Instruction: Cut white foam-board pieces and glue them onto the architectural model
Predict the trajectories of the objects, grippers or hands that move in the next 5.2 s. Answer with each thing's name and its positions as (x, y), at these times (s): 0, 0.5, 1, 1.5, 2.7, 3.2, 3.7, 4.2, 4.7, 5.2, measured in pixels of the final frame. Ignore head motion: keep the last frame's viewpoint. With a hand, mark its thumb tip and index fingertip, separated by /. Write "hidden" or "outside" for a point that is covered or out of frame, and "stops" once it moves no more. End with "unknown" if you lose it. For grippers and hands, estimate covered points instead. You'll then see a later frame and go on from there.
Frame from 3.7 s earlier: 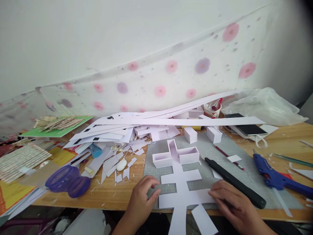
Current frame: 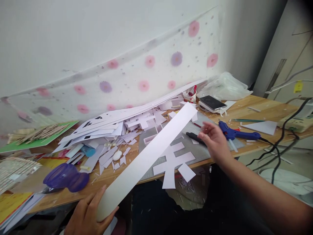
long white foam-board strip: hidden hidden (156, 185) (166, 171) (180, 192) (186, 195) (195, 201) (198, 203) (192, 197) (187, 196)
black utility knife: (197, 138) (197, 138) (197, 138) (199, 139) (205, 190) (212, 198) (216, 198) (217, 193) (216, 182) (213, 194)
right hand: (199, 132)/(202, 125) (186, 126)/(188, 116) (174, 151)/(175, 144) (195, 139)/(194, 134) (203, 193)/(204, 194) (209, 198)/(213, 203) (212, 196)/(213, 200) (211, 191)/(213, 194) (205, 184)/(212, 190) (202, 204)/(192, 189)

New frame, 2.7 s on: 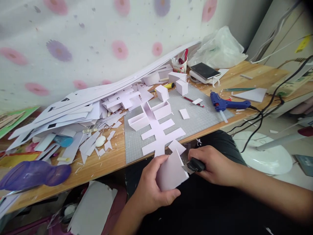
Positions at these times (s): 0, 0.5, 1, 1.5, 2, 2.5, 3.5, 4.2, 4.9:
long white foam-board strip: (170, 174) (176, 175) (186, 179) (188, 179) (182, 174) (179, 177) (111, 191) (100, 184) (108, 197)
black utility knife: (195, 165) (202, 171) (205, 169) (205, 163) (205, 155) (208, 172) (174, 154) (161, 176) (162, 179)
branching white foam-board architectural model: (158, 131) (158, 131) (158, 131) (158, 131) (158, 131) (158, 131) (155, 137) (150, 144) (150, 144)
left hand: (178, 191)/(170, 158) (184, 193)/(176, 161) (196, 201)/(187, 165) (200, 207)/(192, 169) (187, 192)/(180, 162) (189, 196)/(180, 160) (122, 157)/(125, 161) (133, 150)/(133, 153) (139, 151)/(139, 154)
right hand: (193, 167)/(194, 169) (199, 170)/(203, 175) (201, 168)/(202, 171) (199, 162)/(201, 165) (195, 158)/(201, 162) (195, 183)/(184, 170) (180, 153)/(175, 149) (167, 179)/(161, 173) (168, 183)/(160, 174)

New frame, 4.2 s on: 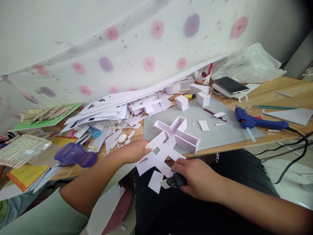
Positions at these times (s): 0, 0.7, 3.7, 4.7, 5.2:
long white foam-board strip: (122, 172) (127, 187) (125, 210) (123, 215) (128, 214)
black utility knife: (175, 181) (176, 184) (158, 126) (158, 126) (182, 122)
branching white foam-board architectural model: (167, 148) (167, 148) (161, 147) stops
left hand: (151, 150)/(151, 153) (156, 152)/(155, 155) (160, 161)/(161, 163) (160, 160)/(161, 160) (156, 160)/(159, 161)
right hand: (181, 185)/(175, 177) (182, 189)/(174, 179) (154, 136)/(158, 134) (155, 137)/(159, 136) (169, 133)/(177, 133)

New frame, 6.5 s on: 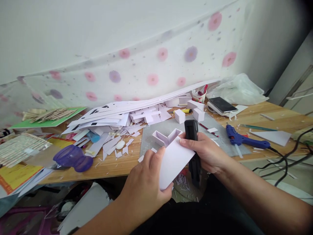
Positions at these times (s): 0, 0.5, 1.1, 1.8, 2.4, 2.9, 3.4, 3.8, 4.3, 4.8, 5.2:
long white foam-board strip: (172, 164) (179, 178) (174, 177) (172, 177) (171, 178) (171, 177) (169, 173) (161, 164) (174, 183) (169, 178) (163, 175)
black utility knife: (194, 150) (198, 156) (227, 151) (212, 183) (206, 185) (207, 195) (211, 208) (222, 214) (196, 155) (189, 163) (188, 166)
left hand: (163, 180)/(164, 149) (174, 193)/(171, 163) (172, 186)/(168, 163) (172, 185)/(166, 164) (173, 184)/(167, 164) (173, 184)/(167, 164) (170, 183)/(164, 164) (163, 174)/(156, 158) (177, 193)/(169, 166) (177, 187)/(168, 159) (171, 187)/(174, 162)
right hand: (179, 140)/(179, 141) (184, 157)/(185, 156) (214, 145)/(207, 150) (192, 177)/(193, 171) (189, 179)/(188, 174) (192, 184)/(190, 181) (195, 194)/(195, 192) (207, 196)/(205, 202) (181, 159)/(177, 153) (175, 167)/(170, 162) (174, 170)/(167, 159)

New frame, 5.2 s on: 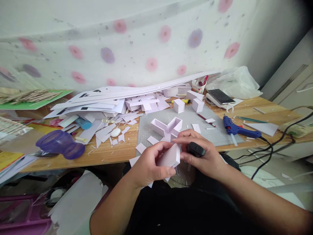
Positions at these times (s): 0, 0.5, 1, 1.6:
left hand: (177, 171)/(177, 147) (174, 176)/(179, 154) (172, 166)/(182, 149) (172, 171)/(182, 153)
right hand: (179, 155)/(173, 144) (177, 155)/(172, 147) (178, 155)/(176, 149) (177, 155)/(175, 148)

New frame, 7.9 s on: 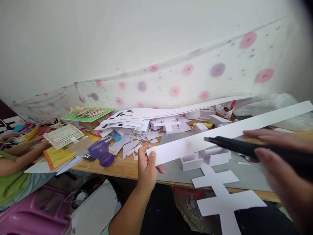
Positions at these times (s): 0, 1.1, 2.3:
long white foam-board strip: (230, 129) (231, 133) (214, 130)
black utility knife: hidden (229, 178) (207, 138)
left hand: (154, 151)/(151, 148) (163, 151)/(158, 148) (152, 142)/(149, 139)

